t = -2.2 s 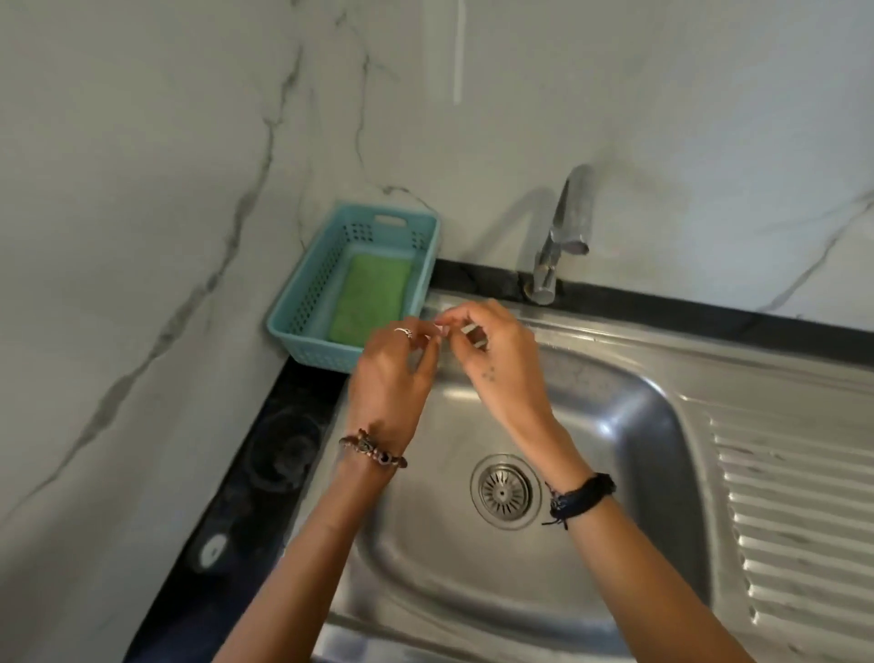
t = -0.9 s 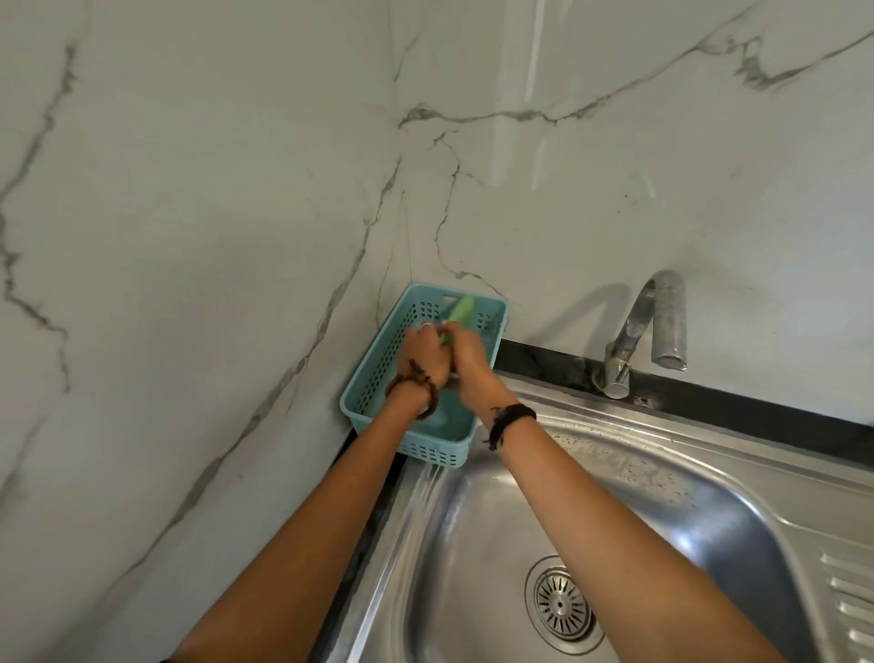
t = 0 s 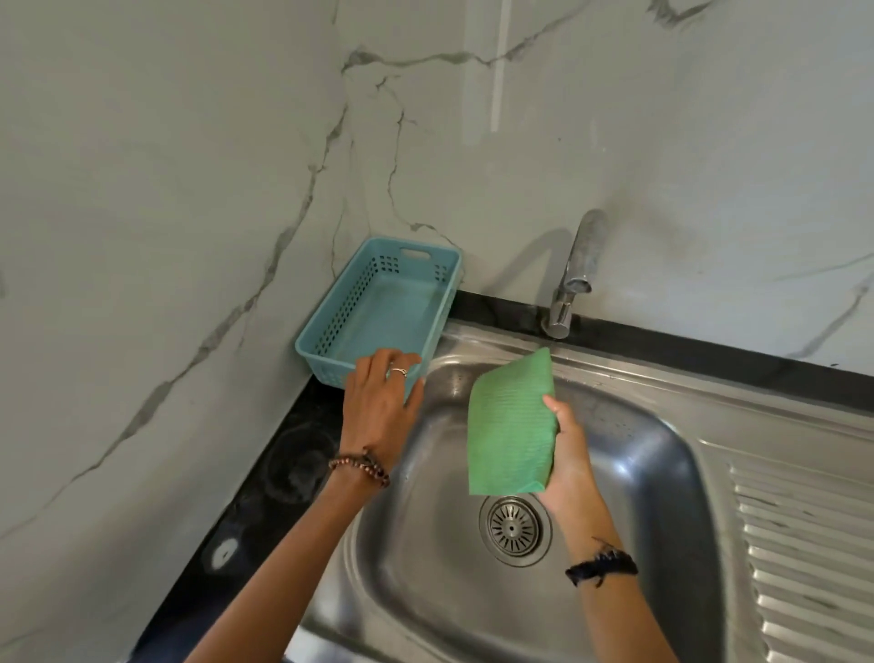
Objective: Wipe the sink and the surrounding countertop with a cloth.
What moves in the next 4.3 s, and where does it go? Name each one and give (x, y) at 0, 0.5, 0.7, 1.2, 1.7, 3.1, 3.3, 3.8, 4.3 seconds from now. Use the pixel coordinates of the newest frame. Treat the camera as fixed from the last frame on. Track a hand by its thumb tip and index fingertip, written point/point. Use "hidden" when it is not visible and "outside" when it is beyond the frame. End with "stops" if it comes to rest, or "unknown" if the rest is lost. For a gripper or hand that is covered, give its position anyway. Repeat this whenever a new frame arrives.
green cleaning cloth: (511, 427) (496, 449) (501, 451) (496, 358) (471, 351) (513, 359) (517, 363) (479, 349) (490, 355)
left hand: (417, 380)/(415, 363) (473, 422)/(489, 423) (467, 419)/(475, 409) (415, 402)/(397, 358) (405, 382)/(396, 379) (411, 381)/(400, 386) (412, 381)/(402, 382) (454, 418)/(457, 359) (466, 385)/(456, 336)
right hand: (533, 394)/(510, 405) (514, 428)/(508, 421) (511, 437)/(513, 427) (492, 372)/(508, 325) (444, 349)/(455, 314) (512, 373)/(500, 326) (514, 378)/(511, 332) (456, 372)/(458, 334) (469, 391)/(486, 337)

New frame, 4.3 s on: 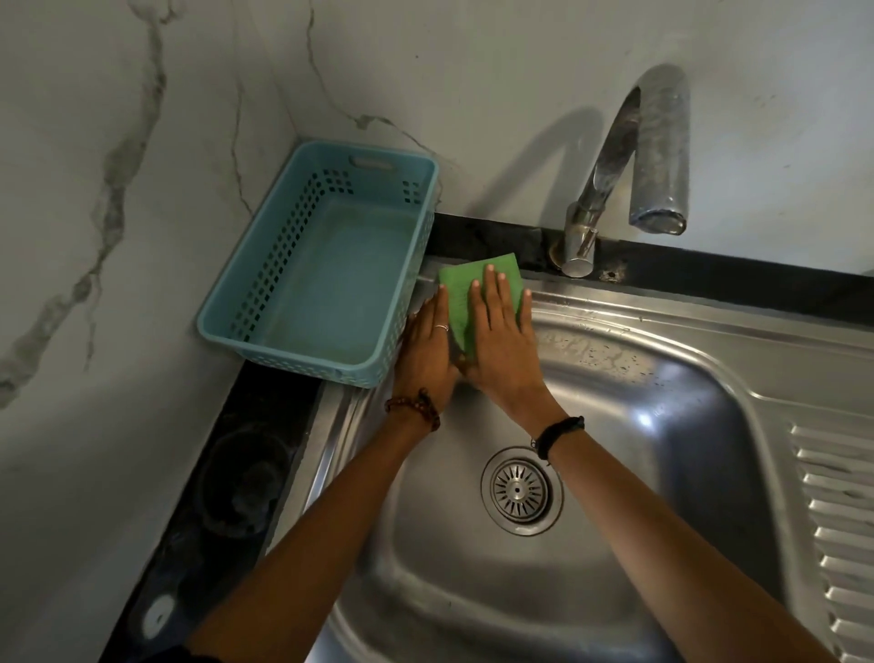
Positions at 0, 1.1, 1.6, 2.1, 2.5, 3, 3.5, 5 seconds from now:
green cleaning cloth: (482, 303) (498, 309) (499, 307) (502, 307) (516, 306) (686, 353) (529, 327) (724, 357)
left hand: (454, 346)/(436, 283) (436, 346)/(436, 284) (440, 345)/(437, 285) (442, 347)/(437, 278) (436, 353)/(440, 281) (426, 337)/(447, 286) (431, 332)/(448, 286) (646, 404)/(668, 339)
right hand: (458, 349)/(475, 279) (487, 343)/(455, 301) (468, 352)/(470, 301) (465, 339)/(462, 286) (493, 322)/(456, 295) (673, 385)/(655, 315) (519, 351)/(500, 289) (686, 385)/(719, 313)

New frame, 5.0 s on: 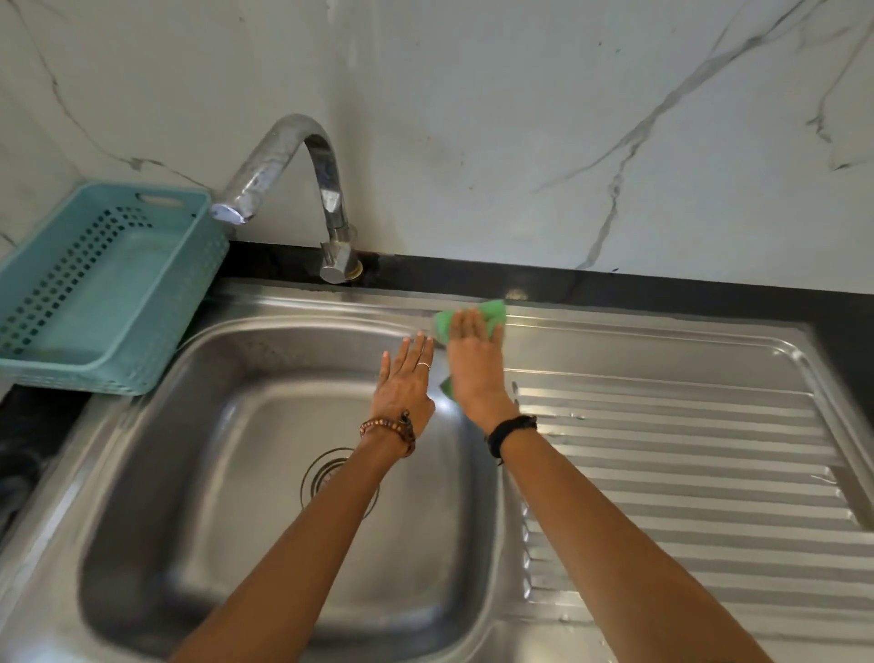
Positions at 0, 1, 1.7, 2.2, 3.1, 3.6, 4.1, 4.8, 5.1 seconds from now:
green cleaning cloth: (470, 339) (572, 368) (699, 379) (688, 372) (819, 405) (864, 491) (830, 502) outside (851, 484)
left hand: (411, 385)/(422, 328) (542, 404)/(516, 358) (599, 423)/(578, 371) (635, 426)/(623, 373) (679, 429)/(671, 388) (681, 428)/(674, 388) (797, 431)/(822, 445) (796, 372)/(786, 381) (726, 423)/(715, 403)
right hand: (446, 366)/(460, 304) (535, 373)/(522, 331) (662, 368)/(670, 335) (675, 384)/(661, 334) (791, 408)/(814, 363) (840, 457)/(817, 456) (865, 456)/outside outside (809, 534)/(786, 475)

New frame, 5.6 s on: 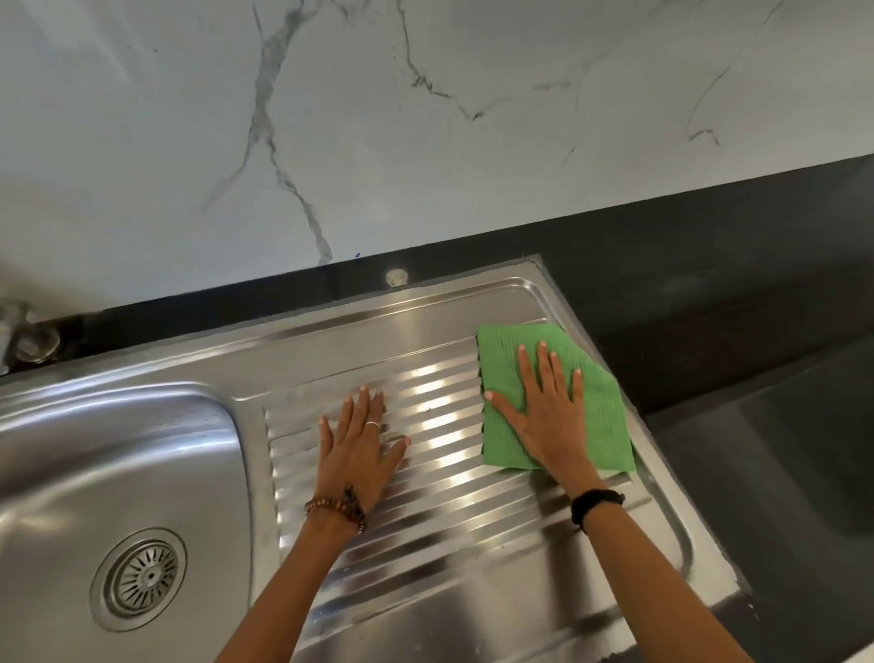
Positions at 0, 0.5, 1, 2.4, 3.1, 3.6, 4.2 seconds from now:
green cleaning cloth: (550, 399) (541, 364) (432, 390) (415, 437) (581, 426) (597, 458) (453, 469)
left hand: (404, 430)/(375, 384) (361, 474)/(319, 411) (315, 530)/(255, 469) (447, 613)/(367, 555) (482, 626)/(384, 546) (470, 650)/(372, 557) outside/(244, 644)
right hand: (494, 392)/(525, 344) (505, 346)/(519, 312) (387, 377)/(408, 339) (371, 445)/(373, 398) (555, 428)/(558, 385) (559, 456)/(571, 410) (404, 467)/(423, 418)

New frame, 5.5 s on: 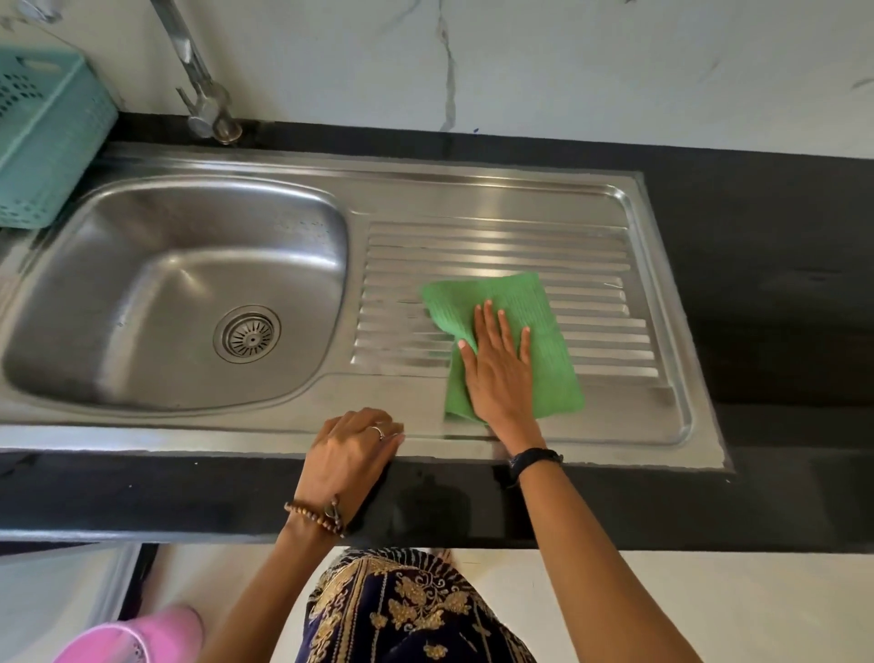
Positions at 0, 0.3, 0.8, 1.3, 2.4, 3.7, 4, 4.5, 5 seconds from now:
green cleaning cloth: (501, 344) (622, 358) (621, 382) (552, 389) (322, 386) (185, 410) (53, 414) (2, 384) outside
left hand: (394, 442)/(395, 436) (398, 442)/(399, 436) (392, 447)/(396, 435) (352, 443)/(357, 434) (164, 435)/(167, 423) outside outside outside outside
right hand: (464, 341)/(482, 305) (589, 346)/(611, 315) (590, 397)/(609, 353) (521, 417)/(531, 365) (310, 431)/(284, 391) (164, 451)/(128, 419) (14, 448)/outside outside outside

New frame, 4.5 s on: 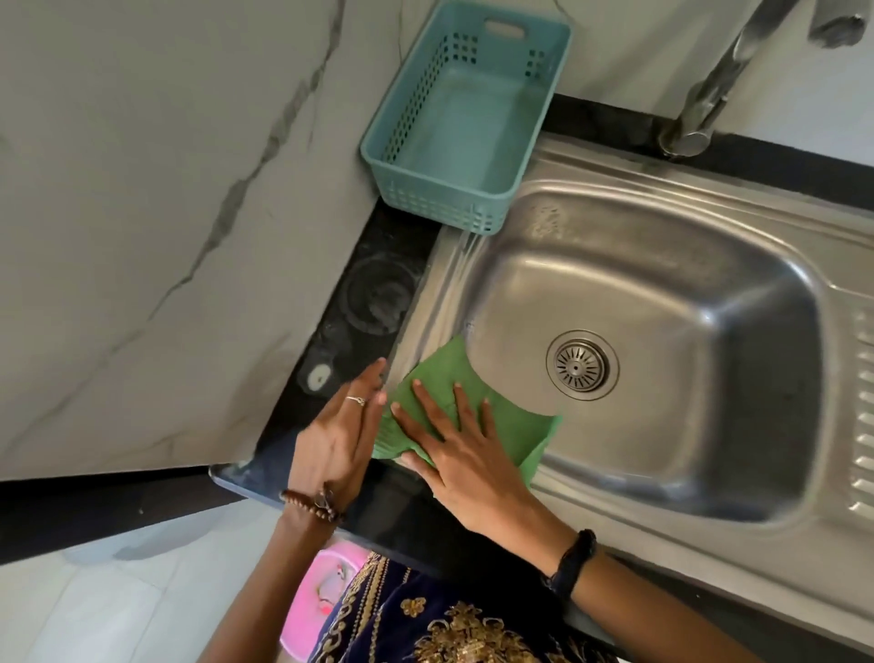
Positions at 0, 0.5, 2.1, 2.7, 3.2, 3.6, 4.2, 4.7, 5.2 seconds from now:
green cleaning cloth: (462, 414) (441, 324) (475, 304) (510, 234) (564, 175) (611, 196) (718, 196) (636, 245) (736, 305)
left hand: (384, 392)/(387, 357) (421, 356)/(414, 316) (469, 297)/(461, 263) (485, 295)/(492, 252) (490, 292)/(493, 244) unknown
right hand: (403, 452)/(394, 401) (403, 311)/(432, 269) (478, 282)/(439, 284) (517, 205)/(490, 195) (603, 195)/(582, 196) (633, 207)/(612, 206) (685, 261)/(719, 197) (646, 257)/(609, 240) (745, 314)/(736, 303)

